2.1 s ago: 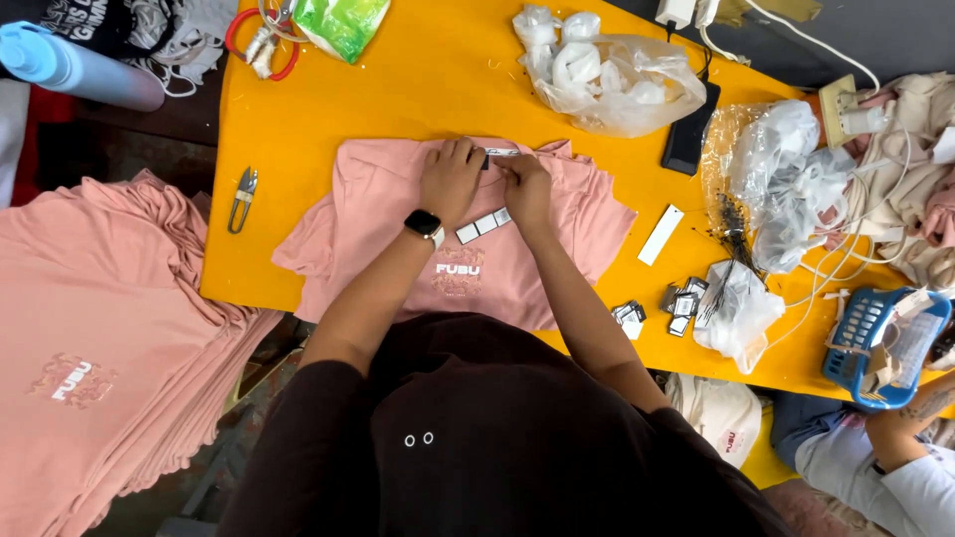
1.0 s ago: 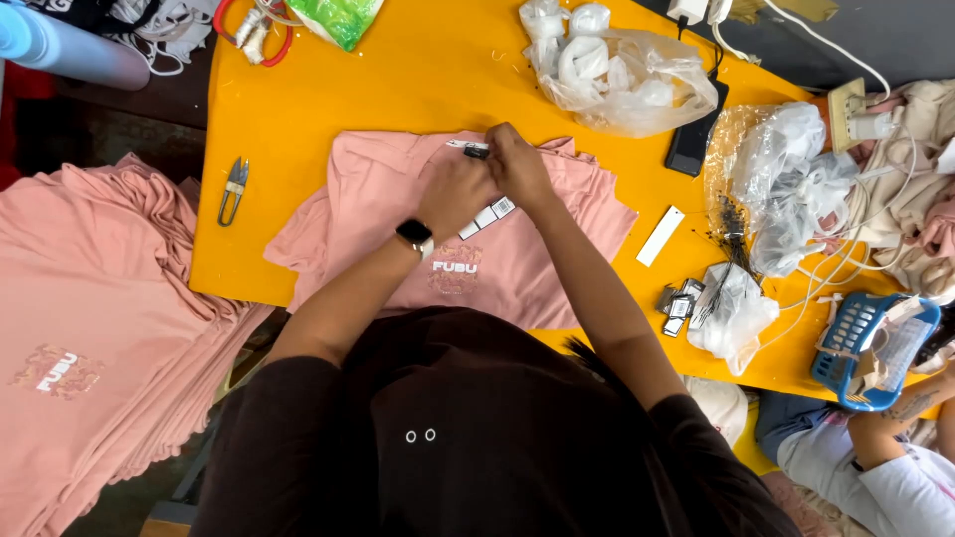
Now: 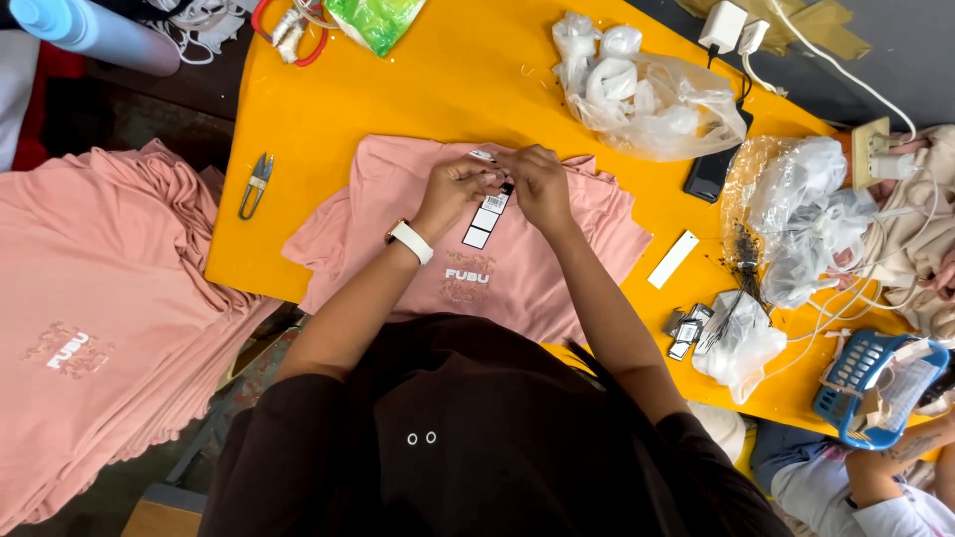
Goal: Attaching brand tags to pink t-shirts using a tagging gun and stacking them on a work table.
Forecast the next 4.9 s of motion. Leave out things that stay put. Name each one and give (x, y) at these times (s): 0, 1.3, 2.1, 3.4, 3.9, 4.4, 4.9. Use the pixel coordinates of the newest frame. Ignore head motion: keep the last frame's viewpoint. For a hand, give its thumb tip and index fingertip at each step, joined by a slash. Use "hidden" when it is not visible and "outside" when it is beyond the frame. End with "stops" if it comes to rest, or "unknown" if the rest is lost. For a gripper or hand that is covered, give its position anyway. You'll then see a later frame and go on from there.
pink FUBU t-shirt: (469, 246) (469, 246) (468, 244) (143, 358) outside (83, 281) (83, 281)
left hand: (495, 177)/(498, 171) (494, 184)/(487, 177) (298, 236)/(298, 237) outside outside (117, 410)/(110, 390) (547, 421)/(557, 410)
right hand: (507, 165)/(493, 161) (499, 169)/(485, 170) (578, 299)/(600, 303) (224, 248)/(169, 177) (71, 295)/(34, 296) (420, 414)/(412, 416) (613, 354)/(646, 360)

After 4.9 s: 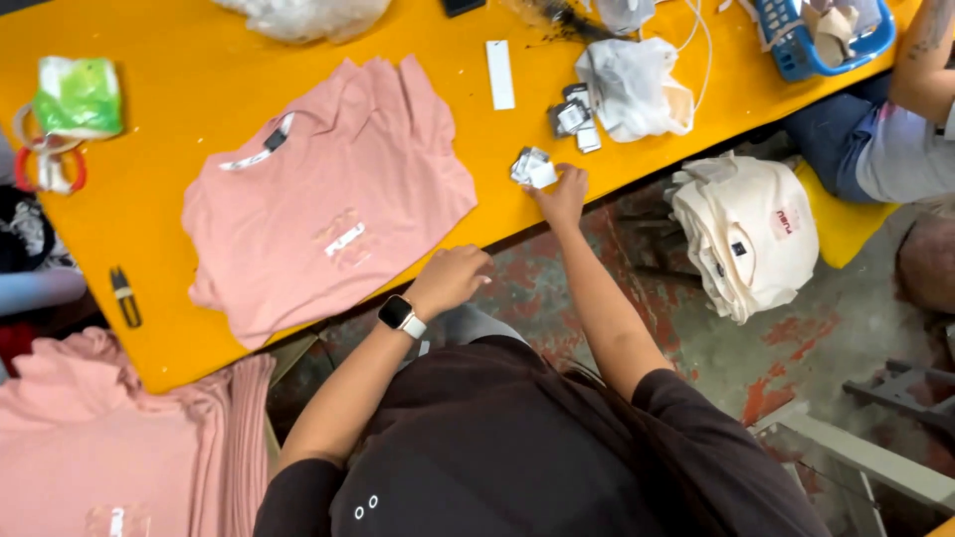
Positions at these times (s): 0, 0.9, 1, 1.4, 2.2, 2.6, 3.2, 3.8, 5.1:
small black FUBU barcode tag: (542, 175) (542, 174) (547, 171) (556, 172) (570, 160) (532, 110) (488, 93) (465, 142) hidden
long black and white hang tag: (586, 134) (586, 134) (586, 134) (586, 134) (617, 165) (539, 139) (488, 119) (463, 165) hidden
thin black tag string: hidden hidden hidden hidden hidden (620, 43) outside outside (317, 156)
left hand: (482, 280)/(487, 266) (538, 180)/(534, 181) (544, 178)/(539, 179) (551, 179)/(546, 180) (564, 163)/(560, 167) (528, 118)/(523, 104) (487, 102)/(478, 90) (464, 148)/(453, 142) (320, 180)/(317, 173)
right hand: (525, 189)/(558, 168) (596, 143)/(608, 147) (589, 143)/(607, 145) (602, 134)/(613, 140) (622, 179)/(624, 173) (606, 62)/(619, 52) outside outside (329, 161)/(315, 142)

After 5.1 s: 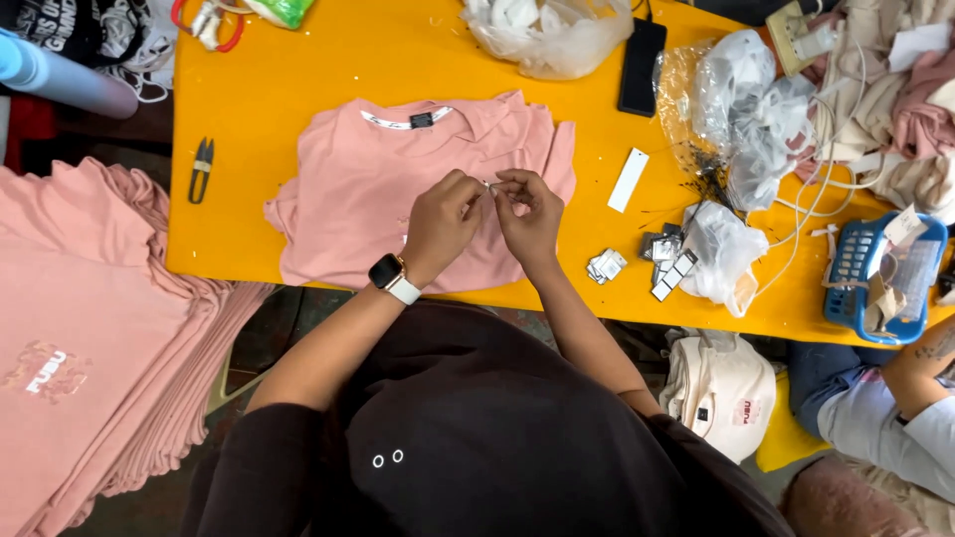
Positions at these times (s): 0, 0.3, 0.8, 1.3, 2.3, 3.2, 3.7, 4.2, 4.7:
small black FUBU barcode tag: hidden hidden (431, 183) (449, 189) (449, 189) (449, 189) (454, 175) (442, 166) (429, 156)
long black and white hang tag: hidden (391, 206) (421, 203) (433, 205) (433, 205) (433, 205) (440, 191) (430, 185) (418, 178)
thin black tag string: (491, 185) (463, 211) (465, 154) (466, 199) (462, 185) (463, 185) (451, 171) (438, 156) (423, 139)
left hand: (479, 205)/(484, 200) (447, 215)/(449, 216) (425, 166)/(418, 147) (422, 140)/(424, 124) (432, 139)/(428, 142) (432, 141)/(428, 135) (479, 203)/(477, 207) (450, 174)/(450, 181) (410, 133)/(412, 130)
right hand: (496, 193)/(499, 174) (454, 209)/(449, 204) (466, 116)/(465, 111) (459, 140)/(454, 128) (453, 140)/(445, 127) (449, 145)/(441, 110) (429, 137)/(432, 113) (408, 122)/(406, 117) (416, 122)/(413, 121)

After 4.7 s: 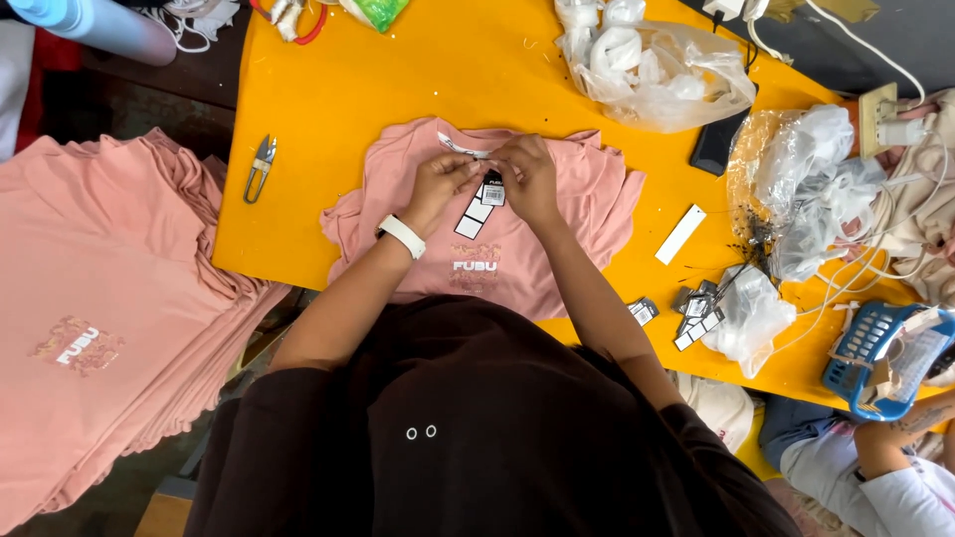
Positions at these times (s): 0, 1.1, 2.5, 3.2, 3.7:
pink FUBU t-shirt: (477, 234) (483, 233) outside (124, 408) hidden
left hand: (480, 164)/(482, 160) (316, 256)/(317, 262) outside (393, 427)/(393, 412) (548, 405)/(546, 380)
right hand: (491, 157)/(489, 157) (610, 282)/(615, 280) unknown

